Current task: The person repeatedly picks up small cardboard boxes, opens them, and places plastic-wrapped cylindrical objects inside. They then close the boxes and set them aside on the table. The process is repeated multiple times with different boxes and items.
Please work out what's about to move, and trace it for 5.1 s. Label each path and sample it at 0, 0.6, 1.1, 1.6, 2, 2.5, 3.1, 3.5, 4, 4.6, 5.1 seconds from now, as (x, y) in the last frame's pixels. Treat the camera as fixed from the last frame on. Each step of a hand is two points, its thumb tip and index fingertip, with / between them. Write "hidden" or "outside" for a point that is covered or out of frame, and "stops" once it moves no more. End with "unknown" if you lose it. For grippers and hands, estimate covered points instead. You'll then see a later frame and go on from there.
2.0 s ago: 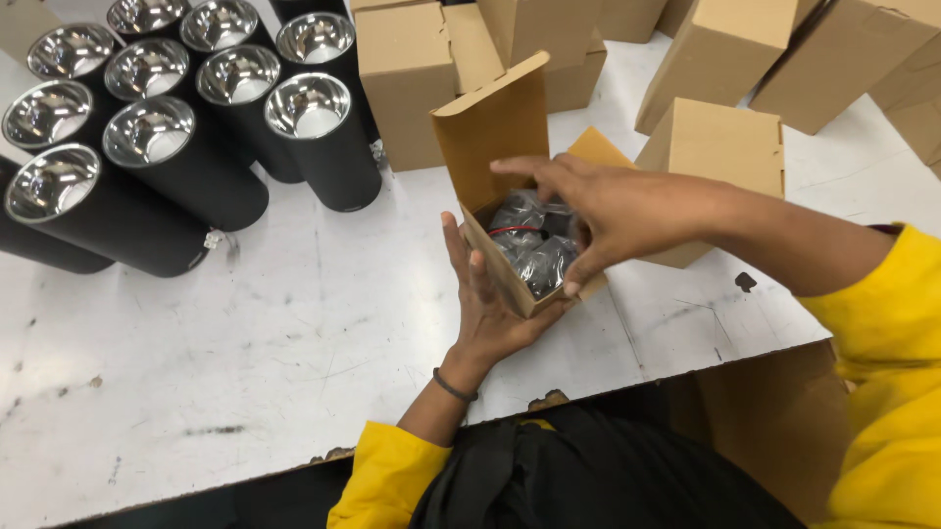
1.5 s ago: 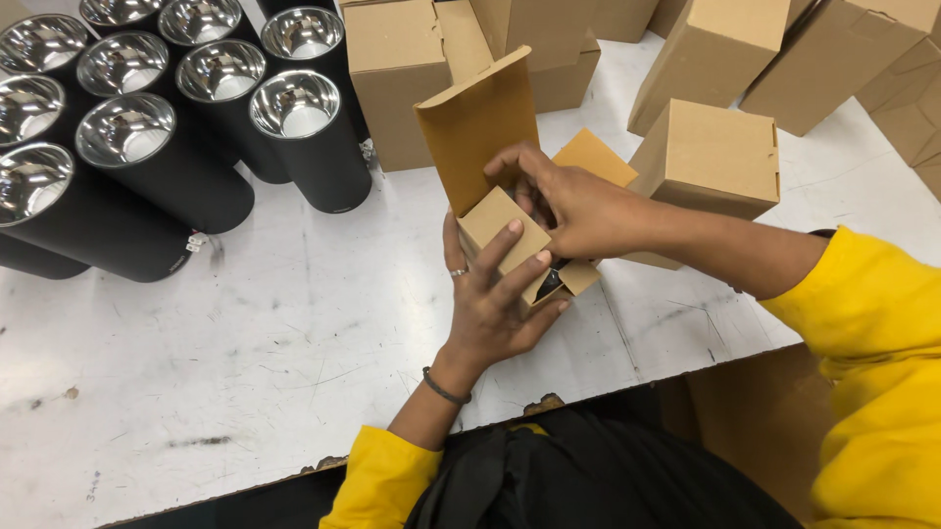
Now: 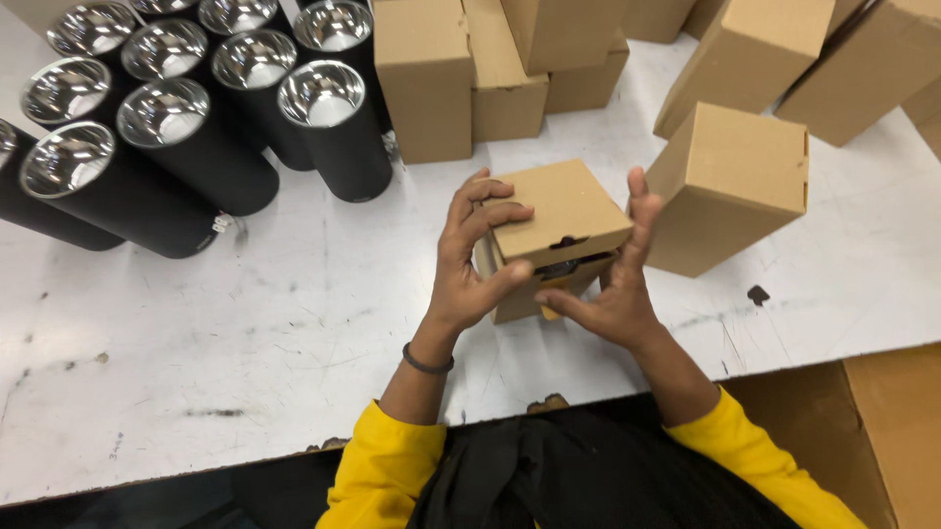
small brown cardboard box: (550, 242) (540, 244) (543, 246) (539, 241) (546, 257) (547, 252) (547, 270) (548, 242) (591, 314) outside hidden
left hand: (523, 274)/(517, 216) (524, 271)/(517, 237) (547, 233)/(533, 213) (600, 225)/(593, 177) (603, 227)/(600, 181) (604, 224)/(600, 173) (612, 222)/(597, 210) (567, 288)/(557, 244) (602, 368)/(620, 313) (598, 328)/(599, 293) (597, 322)/(591, 301)
right hand: (539, 299)/(643, 198) (541, 281)/(589, 237) (548, 289)/(595, 245) (567, 311)/(594, 301) (561, 304)/(578, 285) (552, 289)/(589, 276) (570, 299)/(578, 181) (575, 282)/(553, 196) (570, 388)/(613, 283) outside outside

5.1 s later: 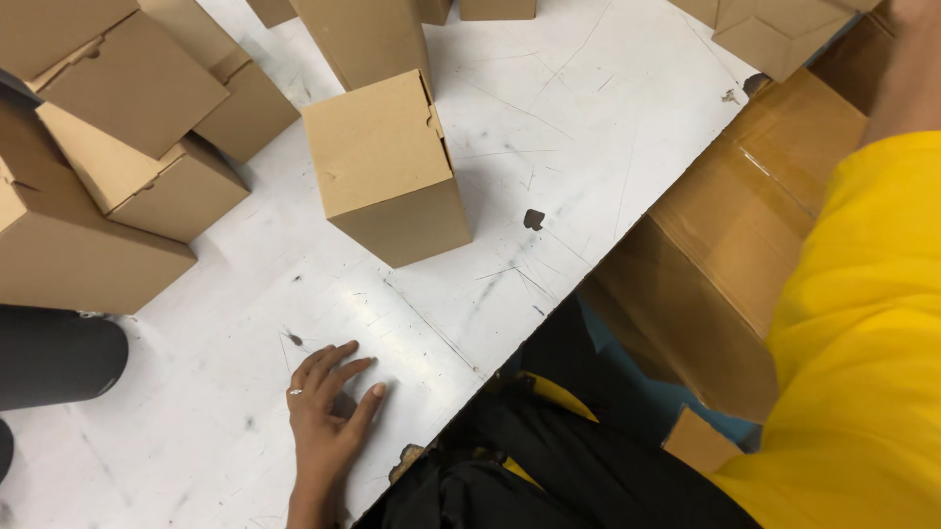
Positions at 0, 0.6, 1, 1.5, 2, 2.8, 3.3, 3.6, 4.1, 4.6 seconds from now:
small brown cardboard box: (387, 166) (387, 166) (387, 166) (334, 277) (292, 467) (227, 498) (200, 501) outside (158, 488) (197, 519)
clear plastic bag: hidden hidden hidden hidden hidden hidden hidden hidden (161, 523) (218, 504)
left hand: (384, 388)/(370, 366) (390, 385)/(376, 365) (385, 386)/(368, 365) (287, 446)/(220, 393) outside/(230, 424) outside outside outside outside outside
right hand: (844, 6)/outside outside outside (306, 279)/(282, 201) (298, 419)/(261, 354) (374, 447)/(371, 423) outside/(304, 517) outside/(79, 527) (143, 400)/(135, 362) (299, 476)/(230, 507)

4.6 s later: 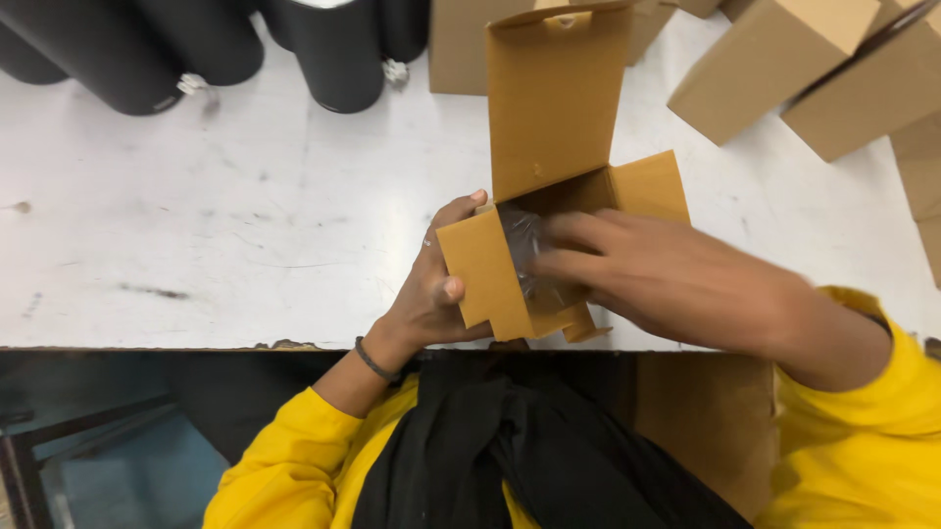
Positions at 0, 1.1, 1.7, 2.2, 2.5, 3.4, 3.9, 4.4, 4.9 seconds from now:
small brown cardboard box: (551, 242) (640, 170) stops
black cylindrical lamp with chrome reflector: (338, 47) (338, 47) (338, 47) (338, 47) (338, 47) (362, 29) (439, 255) (459, 291) (482, 238)
clear plastic bag: (526, 247) (453, 212) (398, 217) (390, 300) (433, 319) (361, 41) (441, 256) (454, 299) (478, 231)
left hand: (515, 297)/(470, 247) (417, 344)/(374, 223) (307, 216)/(325, 192) (279, 238)/(357, 224) (333, 240)/(390, 238) outside (338, 247)/(338, 196) (458, 342)/(427, 243) (471, 296)/(424, 183)
right hand: (615, 282)/(555, 256) (502, 140)/(487, 91) (467, 139)/(409, 165) (433, 183)/(389, 171) (454, 189)/(436, 148) (389, 0)/outside (490, 230)/(480, 187) (451, 330)/(476, 248) (499, 286)/(508, 183)

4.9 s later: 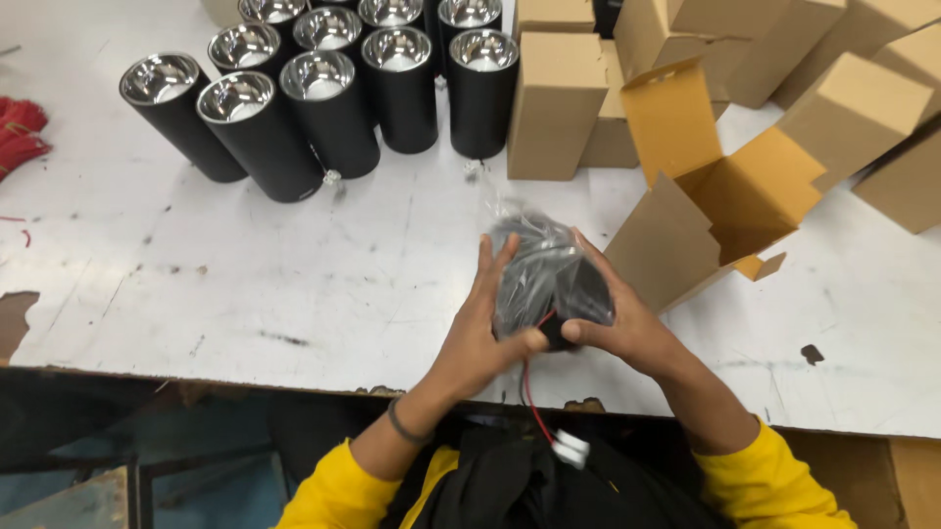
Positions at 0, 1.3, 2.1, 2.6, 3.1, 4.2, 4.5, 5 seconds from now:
small brown cardboard box: (706, 217) (706, 217) (706, 217) (706, 217) (702, 204) (643, 283) (635, 287) (636, 292)
black cylindrical lamp with chrome reflector: (547, 287) (542, 316) (525, 292) (633, 314) (819, 221) (675, 280) (667, 284) (655, 294)
clear plastic bag: (544, 276) (544, 313) (522, 289) (641, 310) (820, 211) (695, 273) (688, 278) (667, 287)
left hand: (541, 327)/(499, 234) (544, 317)/(559, 287) (429, 229)/(421, 216) (495, 229)/(466, 179) (736, 278)/(656, 169) (629, 349)/(584, 227) (628, 351)/(581, 228) (627, 356)/(573, 231)
right hand: (565, 323)/(569, 236) (519, 348)/(555, 222) (509, 326)/(474, 295) (648, 384)/(642, 322) (791, 293)/(818, 226) (655, 250)/(635, 219) (652, 246)/(629, 199) (622, 261)/(608, 247)

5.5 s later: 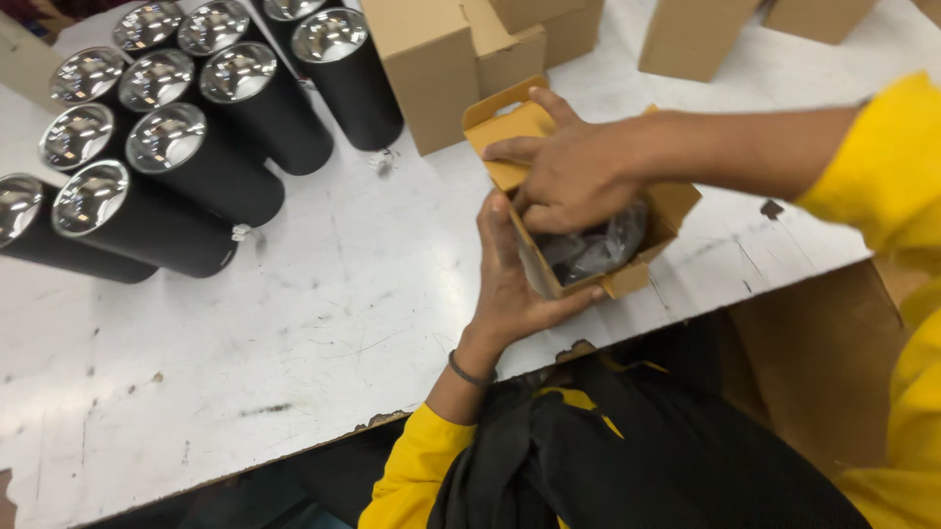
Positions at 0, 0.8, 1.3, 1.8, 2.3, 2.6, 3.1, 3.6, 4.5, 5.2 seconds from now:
small brown cardboard box: (585, 228) (567, 229) (561, 221) (565, 209) (572, 205) (566, 215) (584, 202) (591, 199) (580, 207) (574, 212)
black cylindrical lamp with chrome reflector: (593, 245) (562, 234) (564, 235) (568, 235) (590, 206) (590, 206) (590, 206) (602, 228) hidden hidden
clear plastic bag: (593, 245) (560, 234) (559, 231) (567, 233) (589, 201) (589, 201) (589, 201) hidden hidden hidden
left hand: (596, 295)/(490, 202) (603, 300)/(488, 216) (605, 305)/(523, 221) (610, 292)/(552, 257) (607, 287)/(582, 244) (602, 288)/(570, 252) (538, 229)/(564, 213) (556, 241)/(510, 164) (552, 237)/(550, 230) (549, 237)/(561, 221)
right hand: (525, 218)/(517, 217) (584, 290)/(517, 171) (557, 236)/(531, 198) (545, 222)/(531, 197) (570, 204)/(529, 118) (694, 123)/(671, 31) (636, 262)/(625, 205) (605, 258)/(698, 176) (619, 278)/(634, 235) (590, 277)/(601, 256)

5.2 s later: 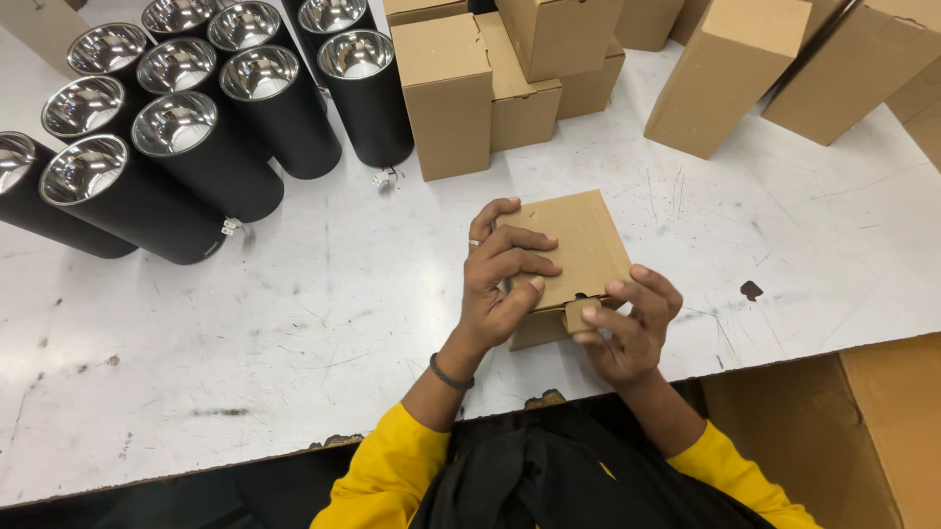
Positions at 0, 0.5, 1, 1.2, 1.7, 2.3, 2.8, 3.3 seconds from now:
small brown cardboard box: (562, 267) (562, 269) (569, 253) (569, 250) (560, 247) (561, 239) (552, 259) (552, 259)
left hand: (536, 285)/(550, 271) (557, 320)/(553, 280) (580, 315)/(558, 281) (583, 316)/(557, 280) (583, 298)/(554, 285) (581, 296)/(549, 281) (555, 344)/(524, 273) (245, 317)/(328, 233)
right hand: (572, 330)/(586, 310) (576, 317)/(591, 262) (586, 303)/(595, 279) (595, 305)/(598, 283) (603, 297)/(608, 289) (602, 292)/(612, 284) (583, 311)/(624, 255) (547, 455)/(456, 385)

